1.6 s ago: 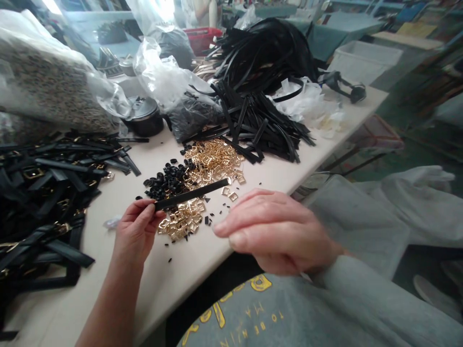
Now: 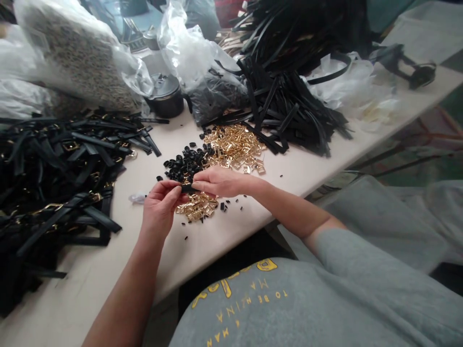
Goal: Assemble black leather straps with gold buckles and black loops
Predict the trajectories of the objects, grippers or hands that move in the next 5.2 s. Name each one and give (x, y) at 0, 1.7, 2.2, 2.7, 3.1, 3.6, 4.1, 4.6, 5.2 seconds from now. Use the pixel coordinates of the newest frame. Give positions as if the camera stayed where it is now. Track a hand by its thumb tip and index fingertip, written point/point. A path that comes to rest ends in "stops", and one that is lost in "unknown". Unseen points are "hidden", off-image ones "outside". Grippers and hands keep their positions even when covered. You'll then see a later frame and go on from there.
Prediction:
black leather strap: (188, 188) hidden hidden (193, 172) (191, 176) (193, 179) (190, 177) (195, 181) (225, 154)

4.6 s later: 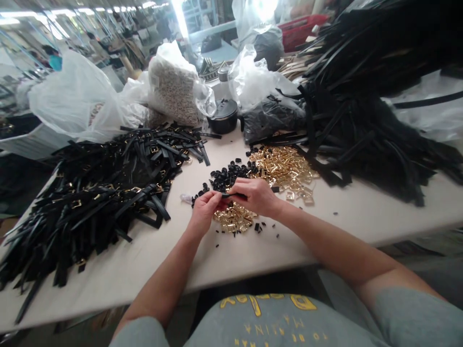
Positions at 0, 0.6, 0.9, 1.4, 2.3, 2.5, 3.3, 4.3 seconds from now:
black leather strap: (235, 196) (267, 176) (267, 176) (270, 175) (264, 176) (256, 181) (243, 185) (244, 185)
left hand: (221, 193)/(221, 198) (210, 205)/(209, 205) (201, 208)/(200, 206) (235, 194)/(236, 192) (232, 181)/(228, 183) (226, 178)/(220, 182) (239, 188)/(232, 185) (231, 184)/(224, 182)
right hand: (228, 193)/(229, 194) (243, 173)/(245, 176) (242, 174)/(243, 177) (244, 171)/(245, 173) (241, 173)/(243, 175) (236, 178)/(237, 180) (234, 181)/(229, 171) (234, 185)/(237, 184)

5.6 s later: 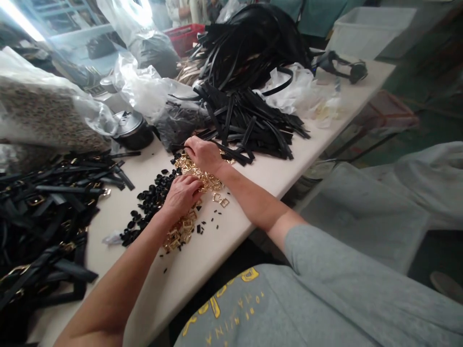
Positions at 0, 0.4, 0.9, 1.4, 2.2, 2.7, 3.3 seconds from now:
black leather strap: (203, 154) (194, 163) (183, 179) (169, 196) (160, 207) (163, 206) (160, 203)
black keeper loop: hidden (172, 163) (163, 182) (153, 201) (154, 209) (156, 209) hidden
gold buckle: hidden hidden (137, 211) (136, 210) (142, 213) (146, 212) (150, 208)
left hand: (204, 191)/(205, 187) (166, 207)/(168, 205) (141, 209)/(140, 212) (131, 209)/(134, 210) (145, 209)/(144, 208) (144, 207)/(148, 205) (148, 208)/(144, 202)
right hand: (185, 149)/(186, 149) (177, 164)/(177, 165) (166, 183)/(169, 184) (155, 203)/(160, 202) (156, 210)/(160, 210) (158, 208)/(162, 209) (153, 206)/(157, 207)

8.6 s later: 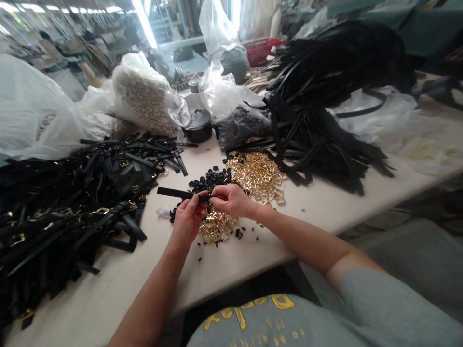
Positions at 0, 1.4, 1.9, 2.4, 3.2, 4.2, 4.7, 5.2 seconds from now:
black leather strap: (190, 196) (211, 176) (206, 176) (206, 182) (210, 185) (205, 181) (205, 178) (201, 184)
black keeper loop: (202, 198) (215, 179) hidden hidden hidden hidden hidden hidden
gold buckle: (209, 199) (221, 184) hidden hidden hidden hidden hidden hidden
black keeper loop: hidden (202, 187) (210, 185) (210, 191) stops
left hand: (199, 196)/(204, 195) (206, 185)/(202, 183) (212, 199)/(210, 185) (209, 191)/(207, 188) (212, 192)/(208, 187) (213, 193)/(212, 187) (216, 193)/(217, 188) (211, 193)/(207, 187)
right hand: (211, 202)/(215, 206) (215, 184)/(220, 188) (214, 192)/(215, 191) (215, 198)/(217, 196) (217, 194)/(220, 196) (218, 196)/(216, 198) (220, 196)/(216, 198) (213, 192)/(216, 195)

